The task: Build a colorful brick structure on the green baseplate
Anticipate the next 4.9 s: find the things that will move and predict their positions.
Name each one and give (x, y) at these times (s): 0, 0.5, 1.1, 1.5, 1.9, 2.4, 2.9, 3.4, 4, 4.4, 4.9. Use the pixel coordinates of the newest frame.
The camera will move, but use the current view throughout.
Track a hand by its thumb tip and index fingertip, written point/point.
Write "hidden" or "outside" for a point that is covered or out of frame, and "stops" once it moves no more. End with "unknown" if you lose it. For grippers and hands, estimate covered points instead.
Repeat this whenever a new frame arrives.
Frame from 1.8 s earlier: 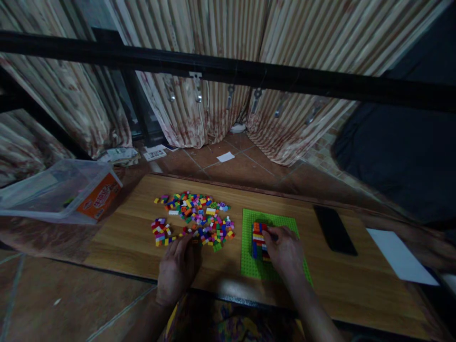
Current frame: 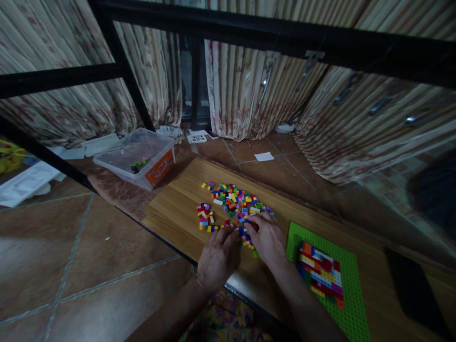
blue brick: (244, 224) (242, 221) (278, 245) (313, 268) (324, 252) (319, 251) (319, 250) (318, 249) hidden hidden hidden
left hand: (237, 245)/(242, 233) (236, 246)/(241, 233) (255, 241)/(253, 238) (256, 238)/(253, 236) (248, 223)/(254, 216) (296, 251)/(304, 243) (304, 256)/(315, 246) (306, 257)/(315, 246) (298, 262)/(312, 249) (300, 262)/(312, 250) (296, 260)/(317, 249)
right hand: (248, 223)/(247, 220) (246, 223)/(243, 218) (256, 247)/(249, 236) (313, 274)/(307, 262) (329, 259)/(320, 246) (322, 257)/(314, 247) (321, 256)/(314, 247) (321, 255)/(314, 242) (317, 253)/(311, 243) (331, 260)/(328, 247) (334, 263)/(328, 255)

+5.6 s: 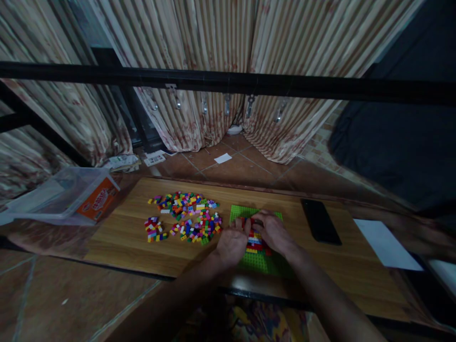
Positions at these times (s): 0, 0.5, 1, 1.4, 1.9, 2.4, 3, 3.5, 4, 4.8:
long white brick: hidden hidden hidden hidden hidden (198, 209) (200, 219) (196, 218) (180, 228) (197, 218)
yellow brick: hidden hidden hidden hidden hidden hidden hidden (196, 221) (179, 229) (163, 235)
left hand: (240, 234)/(247, 222) (239, 234)/(248, 222) (248, 217)/(250, 221) (247, 219)/(251, 221) (196, 215)/(201, 211) (144, 235)/(149, 227) (159, 237)/(164, 227) (171, 236)/(172, 225) (183, 231)/(187, 235) (167, 233)/(171, 235)
right hand: (255, 225)/(251, 225) (254, 226)/(250, 224) (254, 226)/(250, 224) (254, 227)/(250, 226) (263, 221)/(260, 214) (205, 213)/(203, 210) (199, 222)/(200, 218) (196, 219)/(198, 219) (182, 233)/(184, 229) (198, 214)/(196, 216)

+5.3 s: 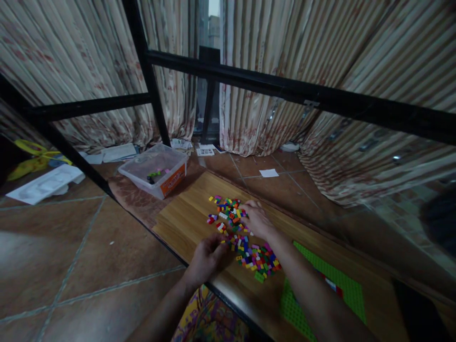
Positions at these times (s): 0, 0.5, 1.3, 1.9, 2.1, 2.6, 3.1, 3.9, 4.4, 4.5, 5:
yellow brick: hidden (239, 235) (239, 236) (242, 240) (236, 237) (214, 243) hidden hidden hidden hidden hidden
orange brick: hidden hidden hidden hidden hidden (234, 222) (241, 228) (258, 255) (301, 278) (328, 286) (334, 279)
left hand: (229, 244)/(229, 244) (242, 237)/(238, 242) (245, 239)/(240, 243) (248, 244)/(244, 246) (241, 241)/(237, 240) (218, 232)/(219, 242) (229, 233)/(231, 232) (260, 254)/(254, 258) (267, 248)/(261, 250) (260, 238)/(257, 238) (260, 231)/(260, 227)
right hand: (243, 218)/(239, 210) (242, 245)/(239, 234) (253, 239)/(251, 233) (247, 242)/(243, 242) (252, 241)/(249, 238) (235, 224)/(230, 222) (242, 228)/(239, 227) (259, 259)/(254, 251) (304, 283)/(296, 270) (328, 290)/(318, 274) (336, 281)/(326, 273)

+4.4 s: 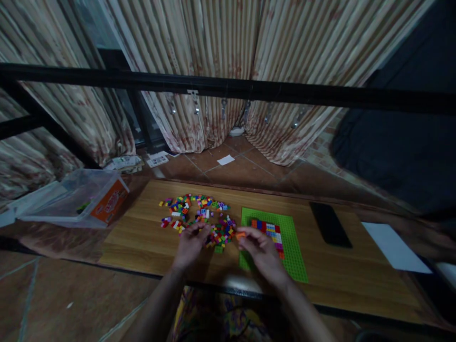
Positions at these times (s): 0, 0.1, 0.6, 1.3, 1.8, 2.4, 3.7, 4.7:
yellow brick: hidden hidden hidden hidden (244, 240) (264, 280) hidden hidden
yellow brick: hidden hidden hidden hidden (248, 234) (271, 270) (274, 225) (277, 226)
orange brick: (240, 235) (262, 231) (270, 223) (268, 225) stops
left hand: (212, 225)/(211, 229) (208, 220)/(208, 221) (209, 214)/(211, 210) (256, 230)/(260, 223) (238, 219)/(252, 224) (261, 249)/(275, 256) (264, 218)/(265, 220) (272, 215)/(270, 217)
right hand: (242, 237)/(238, 231) (262, 233)/(257, 226) (272, 225)/(266, 222) (269, 224)/(265, 224) (274, 224)/(269, 219) (272, 279)/(262, 263) (277, 226)/(271, 226) (284, 226)/(279, 220)

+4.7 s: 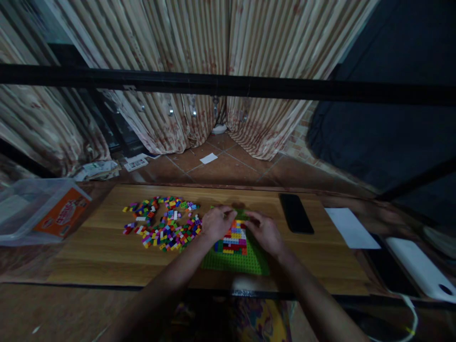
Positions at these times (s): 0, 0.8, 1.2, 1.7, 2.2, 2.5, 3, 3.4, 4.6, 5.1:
yellow brick: hidden (233, 240) (246, 227) (240, 223) stops
small green brick: hidden hidden hidden hidden hidden hidden hidden (185, 251) (187, 251) (244, 238)
left hand: (235, 212)/(235, 213) (221, 222)/(237, 222) (224, 221)/(227, 215) (236, 219)/(240, 222) (236, 221)/(239, 222) (236, 220)/(240, 220) (199, 238)/(208, 230) unknown
right hand: (247, 221)/(244, 216) (236, 245)/(232, 241) (252, 229)/(248, 230) (245, 224)/(242, 227) (242, 222)/(241, 221) (242, 223)/(242, 220) (260, 233)/(256, 224) (259, 232)/(255, 223) (187, 256)/(183, 254) (242, 245)/(242, 239)

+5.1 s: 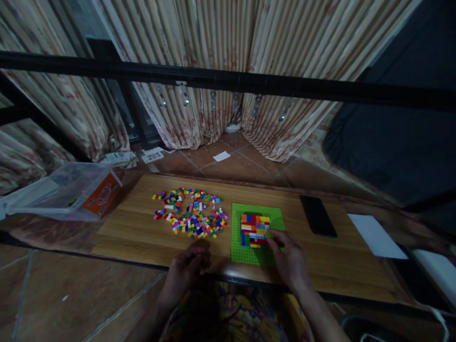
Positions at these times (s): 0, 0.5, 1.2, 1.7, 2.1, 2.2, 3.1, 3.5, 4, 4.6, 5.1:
small green brick: (269, 234) (215, 240) (215, 238) (215, 236) (215, 236) (215, 236) (215, 236) (215, 236) (215, 236) (215, 236) hidden
small white brick: hidden hidden hidden hidden hidden hidden hidden hidden hidden (201, 209) (212, 230)
left hand: (206, 255)/(208, 254) (200, 254)/(202, 252) (187, 248)/(191, 240) (187, 246)/(189, 240) (188, 245)/(189, 239) (188, 245)/(189, 239) (187, 246)/(190, 241) (185, 248)/(191, 242) (157, 229)/(161, 222) (158, 229)/(162, 220) (159, 226)/(161, 220)
right hand: (269, 239)/(268, 234) (217, 243)/(212, 242) (205, 236)/(203, 238) (265, 231)/(260, 228) (267, 224)/(262, 224) (266, 224)/(262, 224) (270, 231)/(260, 223) (274, 229)/(268, 224) (215, 221)/(210, 217) (202, 213)/(199, 210) (212, 237)/(210, 226)

